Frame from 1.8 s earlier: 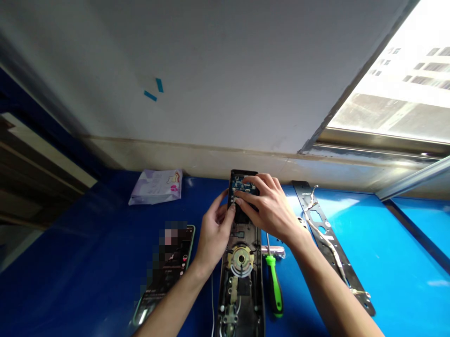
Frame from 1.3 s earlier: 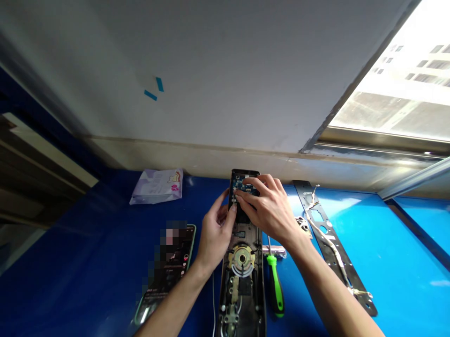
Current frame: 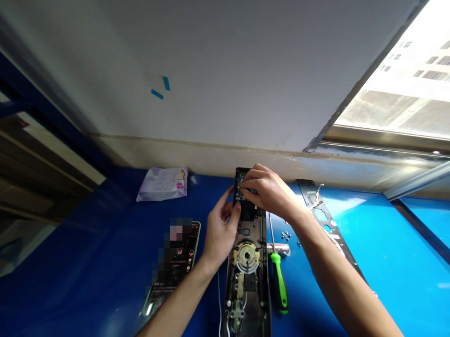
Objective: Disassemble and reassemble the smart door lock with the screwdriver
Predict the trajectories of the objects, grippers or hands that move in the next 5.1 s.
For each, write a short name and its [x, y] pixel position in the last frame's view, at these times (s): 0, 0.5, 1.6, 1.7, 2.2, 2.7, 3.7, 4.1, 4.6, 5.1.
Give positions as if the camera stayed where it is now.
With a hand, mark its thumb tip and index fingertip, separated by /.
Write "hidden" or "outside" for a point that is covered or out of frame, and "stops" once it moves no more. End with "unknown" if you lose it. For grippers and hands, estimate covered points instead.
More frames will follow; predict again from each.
long white cable: [219, 283] [219, 283] [218, 275] [219, 268] [239, 265] [235, 262] [233, 264] [237, 267] stops
left hand: [244, 201]/[235, 187] [244, 202]/[236, 188] [228, 215]/[235, 210] [221, 210]/[230, 203] [234, 211]/[240, 203] [234, 219]/[241, 210] [243, 212]/[232, 201] [243, 212]/[234, 201] stops
right hand: [242, 188]/[238, 194] [242, 189]/[238, 195] [249, 194]/[239, 194] [250, 195]/[238, 192] [254, 194]/[239, 197] [246, 188]/[237, 192] [239, 195]/[233, 197] [241, 197]/[231, 200] [244, 199]/[237, 204] [246, 198]/[237, 201]

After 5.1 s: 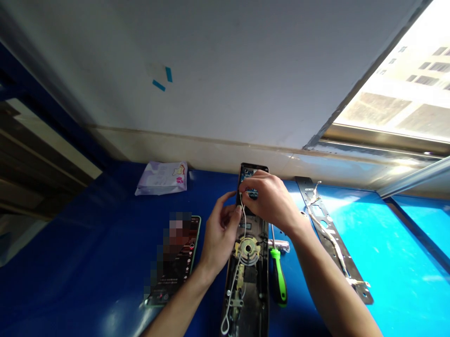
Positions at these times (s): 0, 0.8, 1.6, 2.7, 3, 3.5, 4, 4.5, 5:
long white cable: [238, 260] [233, 259] [236, 260] [237, 260] [236, 260] [236, 259] [232, 261] [222, 264] [224, 263]
left hand: [244, 206]/[237, 195] [242, 205]/[237, 195] [244, 207]/[239, 195] [242, 208]/[229, 190] [242, 208]/[229, 191] [242, 207]/[235, 195] [248, 213]/[238, 186] [240, 220]/[232, 190] [239, 228]/[231, 203]
right hand: [247, 192]/[238, 196] [249, 190]/[241, 191] [247, 194]/[241, 203] [248, 197]/[239, 185] [246, 198]/[238, 187] [244, 200]/[236, 185] [277, 190]/[267, 184] [257, 207]/[248, 207] [248, 211]/[232, 208]

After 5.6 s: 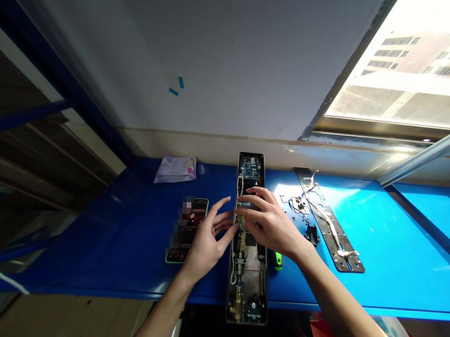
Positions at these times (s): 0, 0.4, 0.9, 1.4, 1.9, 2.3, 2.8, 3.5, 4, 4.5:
long white cable: [234, 234] [234, 232] [234, 234] [239, 219] [235, 217] stops
thin black cable with white connector: hidden hidden hidden hidden hidden [263, 208] [272, 214] [271, 211] [273, 208] [266, 204]
left hand: [239, 223]/[231, 199] [241, 253]/[237, 216] [240, 256]/[236, 217] [241, 224]/[251, 217] [256, 176]/[263, 173] [251, 179]/[258, 173] [252, 182]/[258, 176] [219, 189]/[214, 172] [203, 202]/[202, 182] [251, 167]/[257, 159]
right hand: [247, 214]/[231, 212] [245, 245]/[232, 242] [241, 261]/[233, 256] [265, 231]/[259, 231] [271, 188]/[267, 183] [261, 200]/[264, 191] [269, 196]/[272, 194] [268, 190]/[273, 188] [270, 187]/[274, 187] [262, 180]/[264, 185]

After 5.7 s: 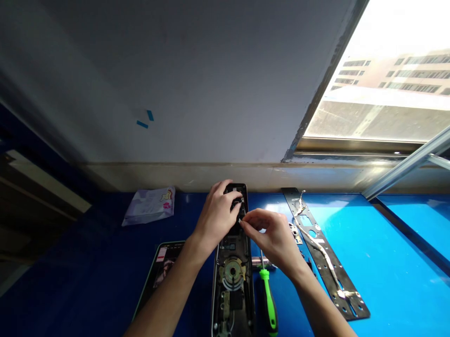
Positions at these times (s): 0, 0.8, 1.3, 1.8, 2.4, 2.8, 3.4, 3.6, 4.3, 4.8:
thin black cable with white connector: [247, 251] [248, 250] [248, 250] [247, 251] [250, 256] [250, 263] [251, 291] [252, 295] [256, 308] hidden
left hand: [236, 200]/[243, 195] [236, 201]/[243, 195] [236, 201]/[242, 195] [237, 200]/[243, 195] [237, 204]/[244, 192] [240, 231]/[239, 205] [241, 251]/[241, 224] [245, 262]/[243, 230] [255, 292]/[256, 259] [250, 265]/[252, 245]
right hand: [242, 223]/[241, 227] [243, 223]/[241, 228] [244, 224]/[242, 229] [244, 223]/[242, 226] [247, 238]/[249, 230] [244, 238]/[253, 235] [250, 287]/[253, 262] [253, 301]/[256, 276] outside/[256, 299] [262, 269]/[264, 246]

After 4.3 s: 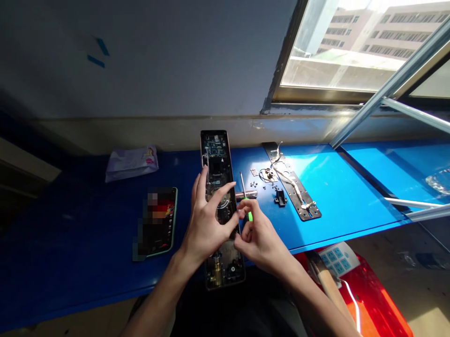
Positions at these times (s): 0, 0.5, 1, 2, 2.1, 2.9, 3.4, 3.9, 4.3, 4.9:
small square black sensor module: [254, 172] hidden hidden [251, 169] [250, 169] [210, 160] [212, 164] stops
left hand: [236, 208]/[235, 185] [230, 190]/[231, 177] [206, 186]/[205, 165] [245, 166]/[245, 160] [241, 164]/[243, 154] [210, 172]/[210, 154] [210, 171]/[208, 154] [209, 171]/[209, 155] [209, 170]/[209, 155] [204, 167]/[209, 156]
right hand: [237, 237]/[236, 212] [239, 188]/[241, 175] [249, 170]/[251, 162] [247, 171]/[247, 164] [246, 171]/[246, 164] [216, 162]/[216, 162] [215, 165]/[216, 168] stops

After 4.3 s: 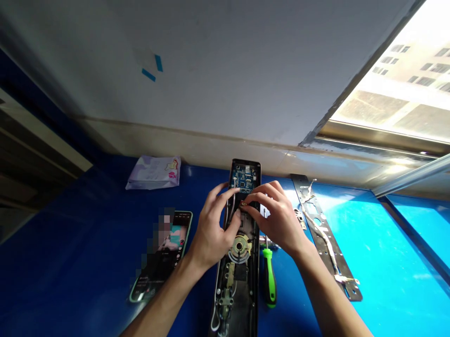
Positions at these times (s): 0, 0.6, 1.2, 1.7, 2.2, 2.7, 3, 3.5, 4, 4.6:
short wire harness with white plugs: hidden hidden hidden hidden hidden [291, 214] [295, 213] [282, 215] [252, 198] [256, 193]
left hand: [236, 208]/[239, 190] [231, 204]/[238, 190] [230, 204]/[238, 190] [233, 207]/[239, 191] [236, 206]/[241, 190] [296, 226]/[299, 223] [300, 226]/[304, 222] [287, 204]/[283, 200] [257, 195]/[253, 195] [238, 194]/[239, 179]
right hand: [245, 203]/[244, 204] [245, 203]/[245, 206] [247, 202]/[247, 205] [243, 203]/[247, 203] [248, 204]/[251, 201] [294, 216]/[295, 210] [291, 218]/[292, 212] [281, 229]/[288, 238] [257, 204]/[255, 205] [262, 184]/[259, 183]

